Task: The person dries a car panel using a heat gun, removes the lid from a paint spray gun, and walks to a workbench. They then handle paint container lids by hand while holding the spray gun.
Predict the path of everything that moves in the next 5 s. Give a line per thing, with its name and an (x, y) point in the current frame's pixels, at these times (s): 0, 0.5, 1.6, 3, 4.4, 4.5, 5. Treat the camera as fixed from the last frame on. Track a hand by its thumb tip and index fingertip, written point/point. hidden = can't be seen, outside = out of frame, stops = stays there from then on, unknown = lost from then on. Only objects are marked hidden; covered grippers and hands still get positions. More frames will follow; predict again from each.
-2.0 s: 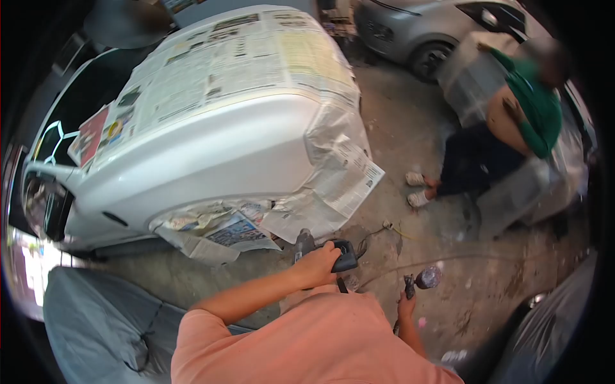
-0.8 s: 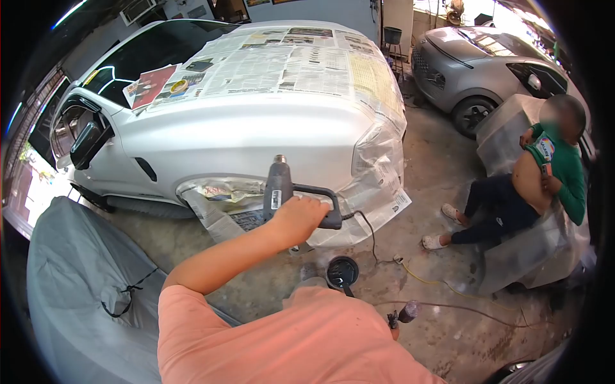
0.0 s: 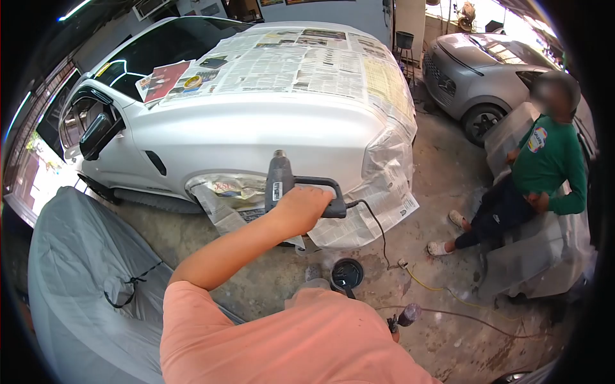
dark gray heat gun: (283, 183) (311, 187) (284, 200) (329, 198) (350, 202) (344, 198) (287, 203)
left hand: (317, 209)/(325, 202) (337, 220)/(344, 215) (312, 231)/(320, 224) (355, 235)/(363, 229) (375, 241)/(383, 235) (369, 238)/(377, 232) (319, 230)/(327, 222)

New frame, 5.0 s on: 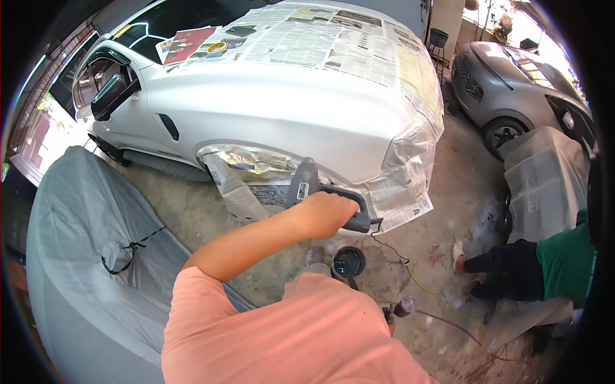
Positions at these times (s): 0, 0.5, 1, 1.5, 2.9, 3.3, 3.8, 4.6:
dark gray heat gun: (306, 186) (341, 178) (339, 176) (329, 181) (375, 174) (352, 188) (325, 175) (294, 186)
paint spray gun with cup: (397, 310) (396, 317) (398, 315) (396, 315) (393, 320) (391, 321) (381, 314) (353, 310)
left hand: (336, 220)/(345, 213) (369, 217)/(379, 211) (362, 215)/(375, 209) (355, 218)/(368, 212) (394, 220)/(402, 216) (365, 234)/(380, 223) (337, 227)/(354, 210) (304, 223)/(316, 213)
right hand: (380, 317)/(385, 316) (378, 320)/(382, 320) (380, 320)/(384, 319) (378, 321)/(383, 319) (376, 325)/(380, 324) (375, 327)/(382, 325) (364, 318)/(370, 318) (335, 311)/(340, 314)

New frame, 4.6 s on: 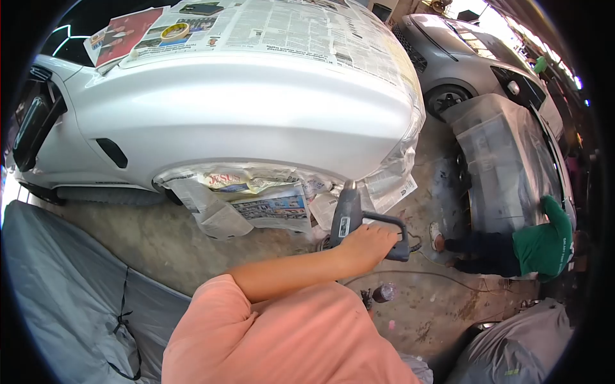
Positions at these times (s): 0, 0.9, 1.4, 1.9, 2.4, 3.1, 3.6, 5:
dark gray heat gun: (348, 215) (334, 235) (415, 204) (418, 206) (428, 205) (428, 201) (410, 197) (433, 193)
paint spray gun with cup: (375, 296) (409, 279) (422, 265) (419, 271) (418, 271) (419, 267) stops
left hand: (376, 252)/(389, 241) (367, 262)/(371, 248) (431, 233)/(432, 224) (425, 229)/(427, 223) (434, 229)/(435, 221) (435, 226)/(439, 216) (419, 218)/(422, 208) (440, 221)/(445, 211)
right hand: (360, 302)/(363, 303) (397, 288)/(399, 286) (414, 273)/(414, 273) (412, 281)/(413, 278) (411, 281)/(412, 277) (413, 277)/(414, 273) stops

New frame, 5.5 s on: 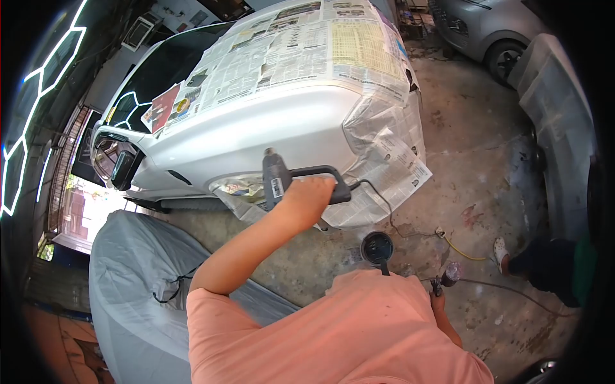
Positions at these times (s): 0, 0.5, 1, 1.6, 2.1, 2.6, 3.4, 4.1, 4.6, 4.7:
dark gray heat gun: (279, 179) (328, 186) (267, 188) (306, 178) (299, 193) (275, 183) (273, 188) (284, 194) (314, 193) (300, 199)
left hand: (317, 199)/(325, 188) (364, 217)/(374, 206) (305, 201)/(311, 188) (347, 203)/(356, 192) (337, 215)/(345, 205) (315, 201)/(320, 189) (314, 204)/(321, 192) (323, 210)/(329, 199) (351, 215)/(360, 204) (336, 216)/(344, 206)

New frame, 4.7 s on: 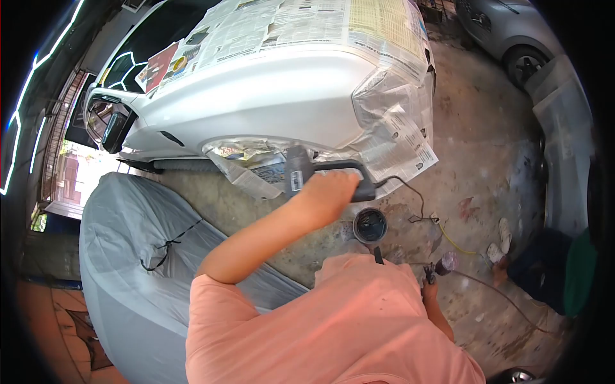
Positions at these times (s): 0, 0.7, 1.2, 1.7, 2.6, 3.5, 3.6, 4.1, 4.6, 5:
dark gray heat gun: (300, 172) (318, 156) (266, 158) (283, 163) (416, 192) (416, 187) (411, 188) (407, 190) stops
paint spray gun with cup: (438, 268) (437, 269) (436, 268) (438, 269) (417, 289) (427, 259) (431, 255) (429, 250) (429, 248) (432, 231)
left hand: (338, 194)/(348, 184) (351, 189)/(365, 177) (308, 176)/(315, 166) (333, 196)/(343, 185) (409, 235)/(416, 234) (409, 195)/(410, 194) (403, 197)/(404, 196) (395, 205)/(399, 204) (400, 212)/(405, 205) (403, 265)/(405, 267)
right hand: (423, 277)/(428, 273) (422, 277)/(425, 276) (421, 276)/(426, 272) (423, 277)/(428, 273) (402, 286)/(403, 289) (416, 253)/(421, 256) (421, 250)/(426, 254) (420, 247)/(424, 249) (419, 245)/(421, 248) (419, 235)/(420, 237)

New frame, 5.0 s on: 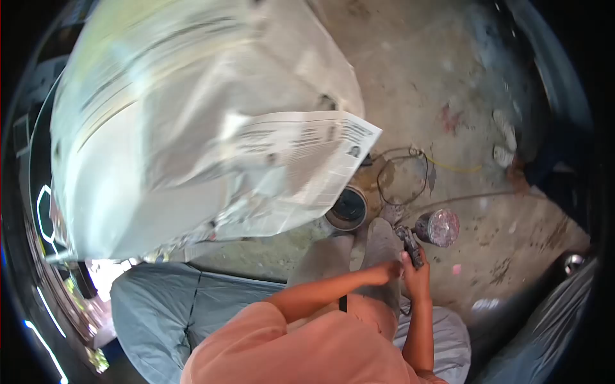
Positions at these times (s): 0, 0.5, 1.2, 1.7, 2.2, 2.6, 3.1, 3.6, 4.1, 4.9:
paint spray gun with cup: (421, 236) (224, 317) (123, 321) (117, 310) (129, 335) (122, 321) (112, 323) (92, 317) (97, 335) (87, 317)
left hand: (400, 274)/(404, 271) (257, 345)/(262, 344) (169, 331)/(176, 332) (165, 325)/(167, 324) (187, 321)/(195, 316) (185, 321)/(193, 319) stops
right hand: (403, 255)/(407, 248) (217, 331)/(228, 323) (126, 327)/(136, 318) (120, 320)/(131, 309) (127, 331)/(143, 322) (125, 325)/(139, 314) (116, 327)/(133, 319) (98, 326)/(111, 318) (102, 331)/(120, 322) (94, 320)/(112, 312)

